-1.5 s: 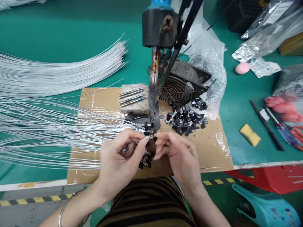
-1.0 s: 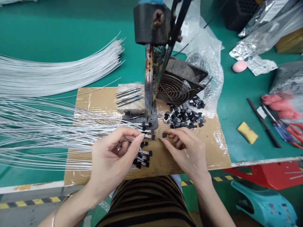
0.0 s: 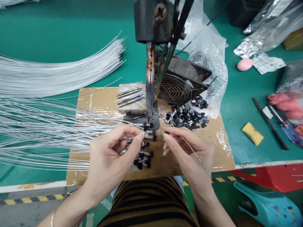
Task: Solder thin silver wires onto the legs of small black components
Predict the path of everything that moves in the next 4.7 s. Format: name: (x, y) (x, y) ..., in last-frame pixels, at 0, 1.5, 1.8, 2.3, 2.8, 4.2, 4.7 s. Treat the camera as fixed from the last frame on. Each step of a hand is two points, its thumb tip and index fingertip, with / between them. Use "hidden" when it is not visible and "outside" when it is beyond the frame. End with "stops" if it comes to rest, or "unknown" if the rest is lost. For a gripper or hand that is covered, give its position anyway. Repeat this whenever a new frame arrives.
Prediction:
thin silver solder wire: (193, 151) (182, 152) (173, 145) (163, 136) (180, 152) (181, 147) (182, 148)
few thin silver wires: (131, 139) (133, 138) (133, 137) (133, 132) (132, 129) (131, 125) (131, 125)
small black component: (166, 133) (150, 137) (153, 134) (152, 128) (151, 125) (151, 122) (151, 122)
left hand: (138, 138)/(140, 138) (147, 139)/(148, 143) (147, 135)/(147, 138) (146, 130)/(146, 134) (145, 127)/(145, 130) (145, 123)/(146, 124) (144, 123)/(145, 124)
right hand: (165, 136)/(163, 129) (154, 136)/(149, 134) unknown

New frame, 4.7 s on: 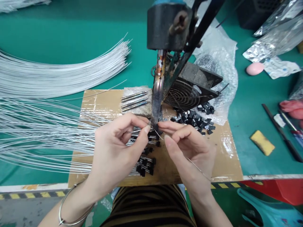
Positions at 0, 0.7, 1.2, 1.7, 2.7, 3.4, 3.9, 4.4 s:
thin silver solder wire: (189, 160) (189, 160) (187, 160) (186, 159) (183, 162) stops
right hand: (166, 136)/(170, 146) (164, 138)/(169, 148) (164, 137)/(169, 147) (163, 138)/(168, 146) (162, 140)/(164, 146) (162, 140)/(164, 144) (161, 140)/(162, 143) (162, 140)/(163, 145)

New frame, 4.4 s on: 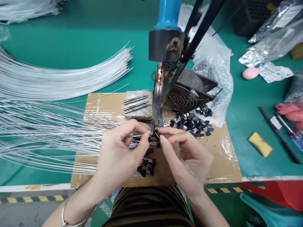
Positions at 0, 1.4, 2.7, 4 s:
thin silver solder wire: (182, 161) (228, 147) (180, 164) (179, 162)
few thin silver wires: hidden (91, 75) (133, 154) (137, 151)
left hand: (148, 134)/(150, 137) (98, 71)/(96, 73) (129, 150)/(125, 157) (146, 149)/(146, 154)
right hand: (162, 141)/(163, 145) (237, 132)/(221, 132) (151, 155)/(155, 161) (158, 154)/(152, 152)

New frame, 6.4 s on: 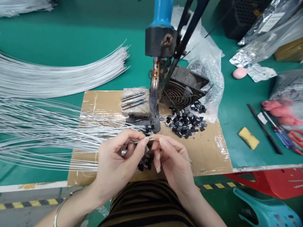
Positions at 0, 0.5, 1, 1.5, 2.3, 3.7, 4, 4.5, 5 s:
thin silver solder wire: (179, 153) (177, 155) (180, 152) (183, 153) (197, 160) (183, 155) (183, 155) (166, 137) (182, 154)
few thin silver wires: (135, 142) (136, 143) (137, 144) (137, 144) (134, 141) (136, 143) (136, 143) (136, 137) (135, 130)
small black component: hidden hidden hidden hidden (181, 132) (153, 140) (153, 140) (155, 135) (154, 127)
left hand: (143, 140)/(145, 144) (144, 142)/(146, 145) (145, 144)/(146, 147) (146, 141)/(146, 143) (143, 140)/(144, 141) (148, 143)/(150, 146) (150, 141)/(150, 146) (148, 136)/(148, 139) (147, 128)/(146, 131)
right hand: (160, 140)/(153, 139) (155, 143)/(152, 143) (156, 142)/(155, 147) (156, 142)/(153, 142) (183, 135)/(180, 133) (156, 138)/(154, 137) (156, 136)/(153, 137) (174, 138)/(169, 120) (165, 133)/(167, 143)

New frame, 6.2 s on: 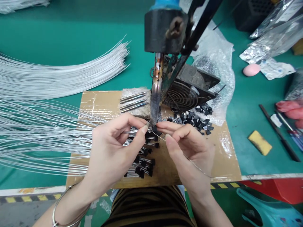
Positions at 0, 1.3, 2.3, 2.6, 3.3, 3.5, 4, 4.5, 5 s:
thin silver solder wire: (190, 161) (185, 164) (184, 166) (180, 167) (178, 166) stops
right hand: (166, 136)/(171, 147) (164, 139)/(167, 148) (163, 141)/(166, 149) (162, 142)/(164, 149) (161, 143)/(162, 148) (160, 143)/(163, 147) (159, 144)/(161, 147) stops

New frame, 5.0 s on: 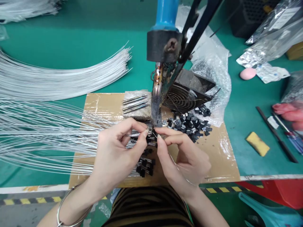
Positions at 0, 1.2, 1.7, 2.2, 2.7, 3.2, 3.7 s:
thin silver solder wire: (176, 165) (225, 157) (229, 161) (180, 174) (178, 170) (179, 170) (175, 172)
few thin silver wires: hidden (97, 79) (72, 72) (115, 157) (123, 156) (124, 157) (131, 157)
left hand: (146, 133)/(147, 136) (104, 79)/(102, 81) (78, 72)/(79, 76) (113, 152)/(108, 163) (120, 152)/(117, 164) (121, 153)/(118, 165) (134, 158)/(135, 153)
right hand: (159, 143)/(160, 146) (209, 130)/(211, 137) (217, 132)/(221, 137) (154, 163)/(155, 168) (149, 160)/(155, 164) (151, 162)/(157, 165) (149, 160)/(155, 169)

